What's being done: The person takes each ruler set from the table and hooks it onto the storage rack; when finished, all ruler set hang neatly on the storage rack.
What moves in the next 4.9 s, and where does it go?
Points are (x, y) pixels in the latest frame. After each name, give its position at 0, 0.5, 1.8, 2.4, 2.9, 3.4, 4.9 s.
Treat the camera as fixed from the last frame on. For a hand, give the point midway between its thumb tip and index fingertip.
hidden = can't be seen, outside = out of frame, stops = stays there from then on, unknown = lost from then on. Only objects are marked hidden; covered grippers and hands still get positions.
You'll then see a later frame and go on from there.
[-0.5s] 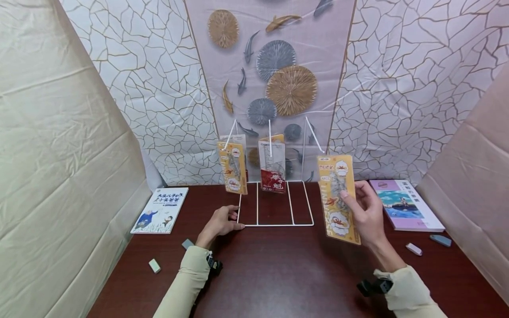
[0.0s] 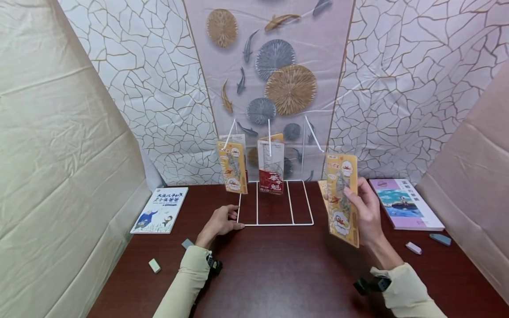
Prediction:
yellow ruler set pack: (343, 199) (339, 175) (327, 179) (325, 178) (317, 173) (312, 161) (307, 159)
right hand: (352, 189) (341, 185) (325, 183) (323, 183) (320, 162) (314, 151) (341, 204)

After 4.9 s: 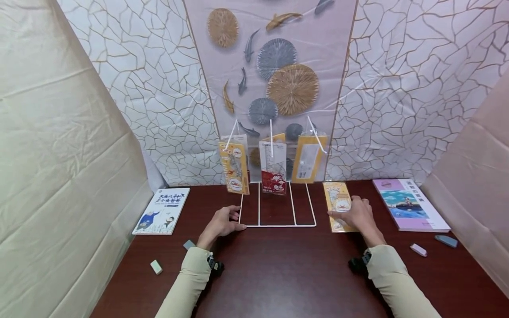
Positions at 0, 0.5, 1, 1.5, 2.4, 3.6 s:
yellow duck ruler set pack: (340, 206) (338, 210) (342, 209) (344, 202) (340, 208) (324, 182)
right hand: (344, 204) (350, 202) (356, 199) (357, 192) (353, 194) (337, 175)

